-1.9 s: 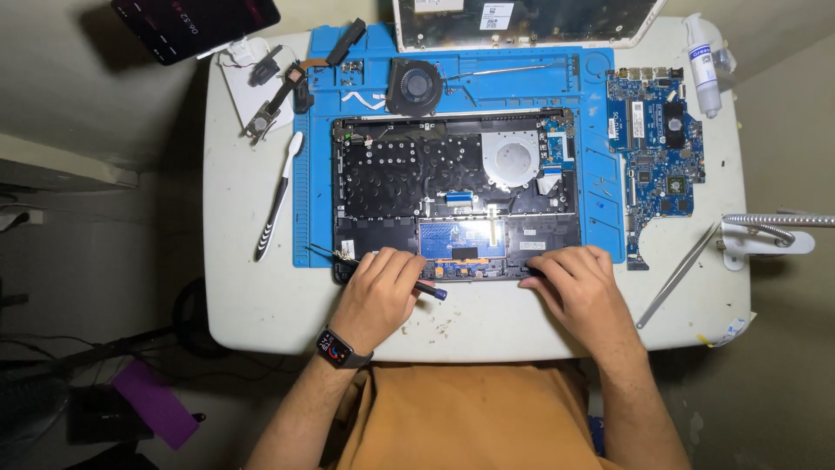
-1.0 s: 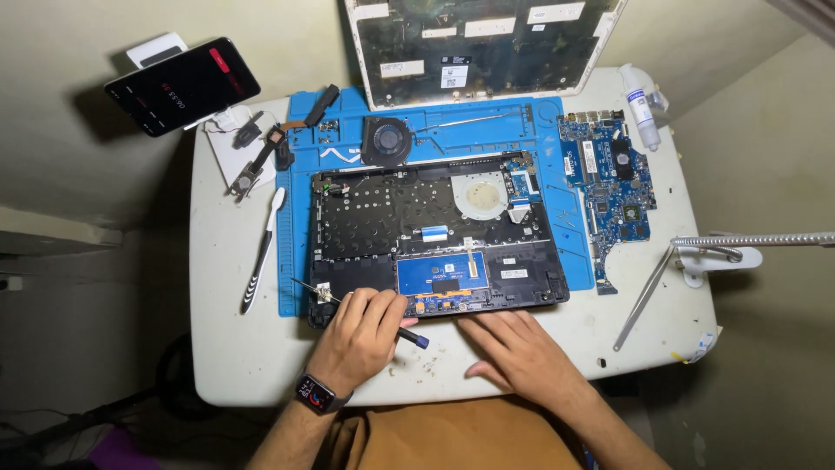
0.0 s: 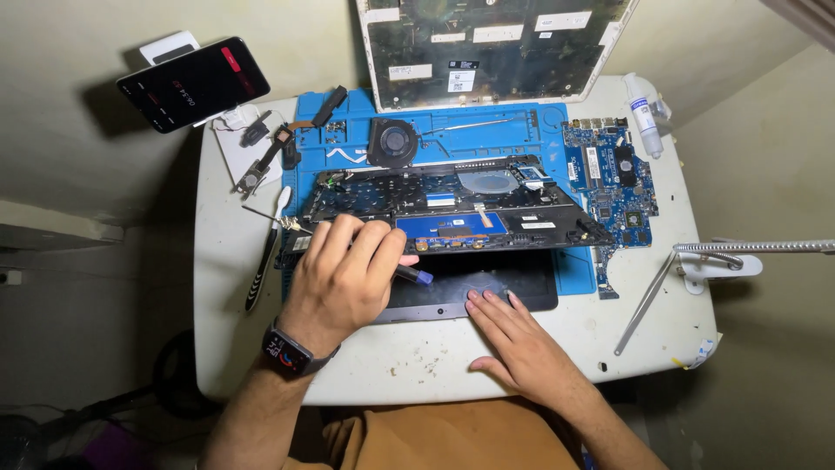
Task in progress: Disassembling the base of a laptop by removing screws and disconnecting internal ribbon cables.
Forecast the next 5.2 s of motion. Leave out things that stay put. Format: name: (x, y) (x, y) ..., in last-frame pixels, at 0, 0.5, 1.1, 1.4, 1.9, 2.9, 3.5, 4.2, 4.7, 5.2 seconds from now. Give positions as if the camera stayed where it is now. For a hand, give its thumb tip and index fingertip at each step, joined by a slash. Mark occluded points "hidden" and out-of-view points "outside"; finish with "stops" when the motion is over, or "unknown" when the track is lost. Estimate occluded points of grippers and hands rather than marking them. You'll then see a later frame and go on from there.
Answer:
black laptop chassis: (441, 211) (440, 237) (436, 240) stops
precision screwdriver with blue cap: (365, 253) (376, 311) (382, 320) (354, 291) (356, 286) (352, 285) stops
left hand: (421, 245)/(396, 242) (421, 310)/(401, 293) (422, 326)/(410, 307) (410, 287)/(395, 260) (400, 291)/(397, 260) (406, 291)/(396, 260) (399, 291)/(391, 256) (392, 291)/(386, 257) (393, 294)/(387, 260) (393, 296)/(388, 265)
right hand: (468, 368)/(468, 304) (467, 368)/(465, 316) (535, 221)/(534, 209) (532, 173)/(535, 158) (525, 167)/(530, 161) (523, 155)/(530, 158) (478, 142)/(485, 132) (324, 185)/(345, 178) (347, 182)/(348, 183) (340, 179)/(345, 175)

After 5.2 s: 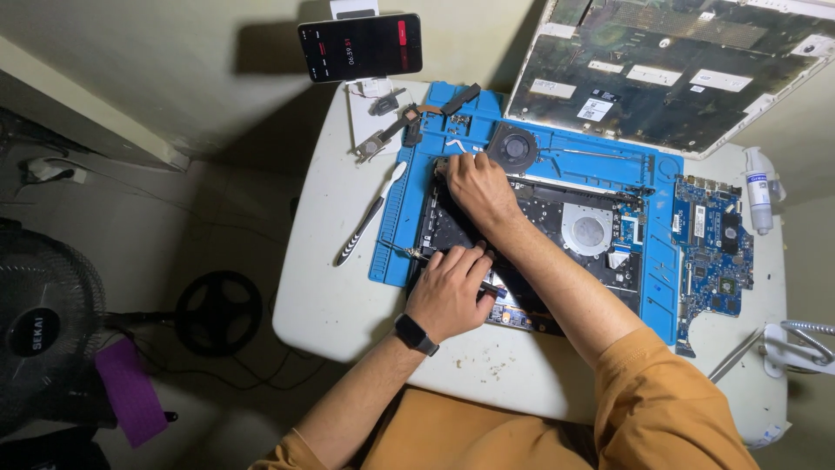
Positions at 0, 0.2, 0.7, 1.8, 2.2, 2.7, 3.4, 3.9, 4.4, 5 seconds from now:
small power jack cable: hidden hidden hidden (446, 171) (441, 167) (612, 152) (671, 165) (617, 168) stops
left hand: (486, 292)/(489, 261) (486, 289)/(490, 257) (486, 287)/(489, 256) (491, 285)/(492, 253) (491, 286)/(493, 252) (495, 287)/(496, 253) (503, 287)/(498, 256) stops
right hand: (456, 169)/(462, 167) (460, 169)/(462, 169) (456, 149)/(463, 161) (457, 175)/(461, 172) (453, 160)/(453, 168) (641, 146)/(638, 149) (697, 174)/(690, 175) (650, 161)/(646, 157) (660, 241)/(668, 223) (629, 251)/(634, 260)

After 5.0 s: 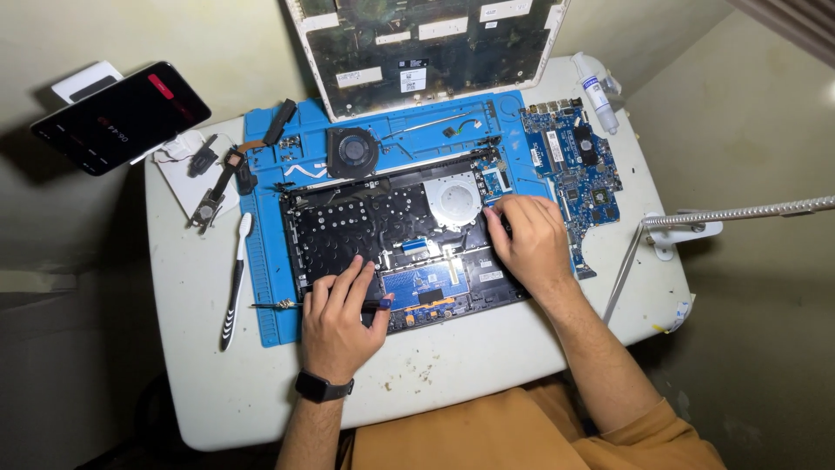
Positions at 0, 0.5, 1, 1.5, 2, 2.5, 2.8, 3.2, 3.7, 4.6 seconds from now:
precision screwdriver with blue cap: (326, 304) (328, 303) (327, 303) (321, 305) (325, 304) (326, 307) (374, 287) (356, 244) (368, 271) (381, 309)
small blue circuit board with ribbon cable: (494, 181) (473, 202) (348, 139) (292, 138) (294, 148) stops
left hand: (388, 296)/(371, 269) (388, 297)/(371, 268) (382, 303)/(368, 269) (378, 303)/(365, 269) (378, 304)/(367, 269) (379, 305)/(375, 271) (379, 294)/(420, 280) (375, 238)/(363, 210) (378, 283)/(343, 235) (391, 318)/(381, 291)
right hand: (486, 211)/(495, 218) (501, 187)/(504, 194) (372, 117)/(373, 121) (310, 131)/(314, 134) (317, 161)/(307, 150) (509, 190)/(514, 196) (546, 243)/(532, 234) (481, 286)/(481, 266) (438, 325)/(437, 289) (429, 320)/(430, 291)

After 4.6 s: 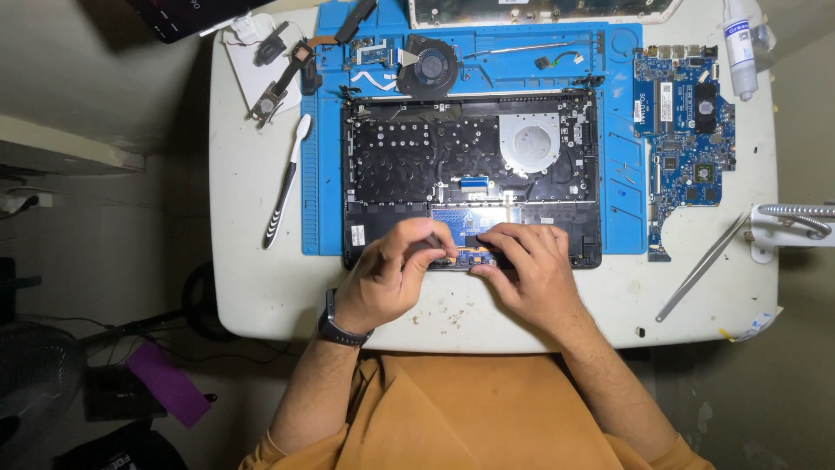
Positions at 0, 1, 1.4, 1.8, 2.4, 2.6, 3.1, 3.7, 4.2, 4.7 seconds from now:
precision screwdriver with blue cap: (432, 242) (469, 272) (470, 267) (462, 269) (460, 263) (456, 262) stops
left hand: (440, 253)/(437, 222) (454, 276)/(488, 282) (460, 272)/(479, 268) (449, 271)/(471, 270) (444, 266)/(466, 259) (454, 265)/(459, 249) (451, 268)/(457, 255) (456, 275)/(462, 258) (445, 267)/(452, 247) (449, 263)/(459, 246)
right hand: (474, 267)/(482, 237) (480, 260)/(482, 239) (475, 265)/(483, 240) (472, 275)/(475, 252) (467, 277)/(465, 265) (468, 277)/(465, 265) (472, 276)/(474, 262) (473, 263)/(472, 258) stops

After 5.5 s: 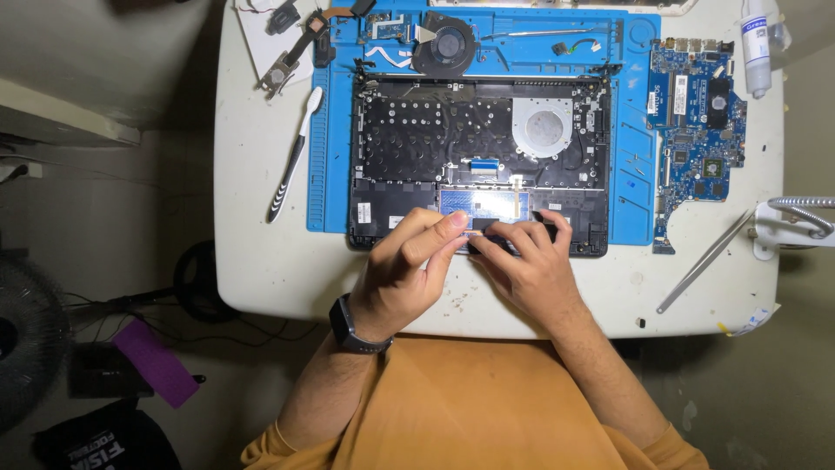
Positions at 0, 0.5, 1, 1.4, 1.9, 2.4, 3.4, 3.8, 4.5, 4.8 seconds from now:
precision screwdriver with blue cap: (465, 232) (473, 232) (468, 231) (473, 235) (468, 228) (443, 228) (451, 220) (462, 220) (505, 237) (524, 243)
left hand: (461, 238)/(470, 215) (460, 237)/(482, 219) (468, 235)/(474, 214) (466, 237)/(485, 226) (471, 239)/(479, 216) (464, 232)/(438, 211) (469, 231)/(413, 196) (478, 232)/(435, 198) (511, 248)/(516, 234) (510, 249)/(535, 248)
right hand: (481, 251)/(477, 238) (477, 253)/(487, 223) (476, 252)/(486, 224) (476, 252)/(485, 226) (476, 255)/(484, 234) (475, 254)/(483, 234) (545, 216)/(544, 223) (549, 215)/(548, 223) (545, 215)/(545, 221) (540, 216)/(541, 220)

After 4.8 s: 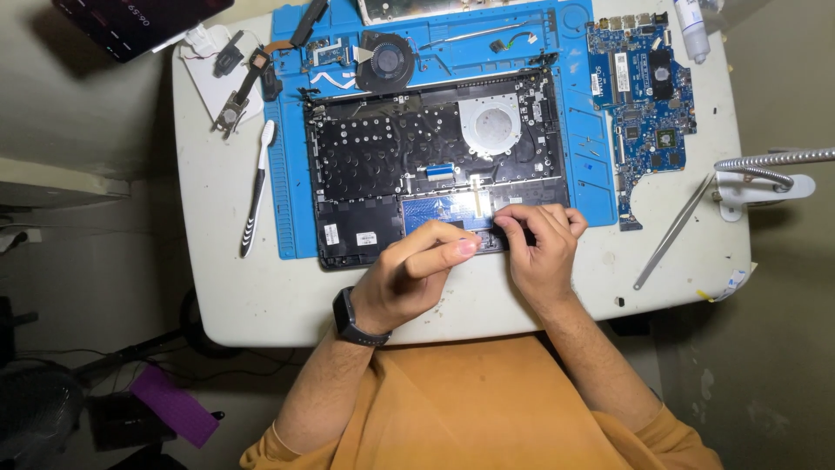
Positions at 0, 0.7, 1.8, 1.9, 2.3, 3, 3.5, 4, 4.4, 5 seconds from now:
precision screwdriver with blue cap: (468, 244) (485, 233) (484, 237) (485, 238) (483, 232) (470, 234) (472, 235) (469, 232) (467, 229) (462, 231)
left hand: (460, 251)/(474, 249) (485, 245)/(499, 223) (472, 246)/(498, 230) (470, 248)/(494, 236) (477, 247)/(493, 228) (463, 245)/(474, 227) (465, 244)/(480, 230) (463, 241)/(476, 222) (472, 241)/(478, 217) (461, 243)/(465, 220)

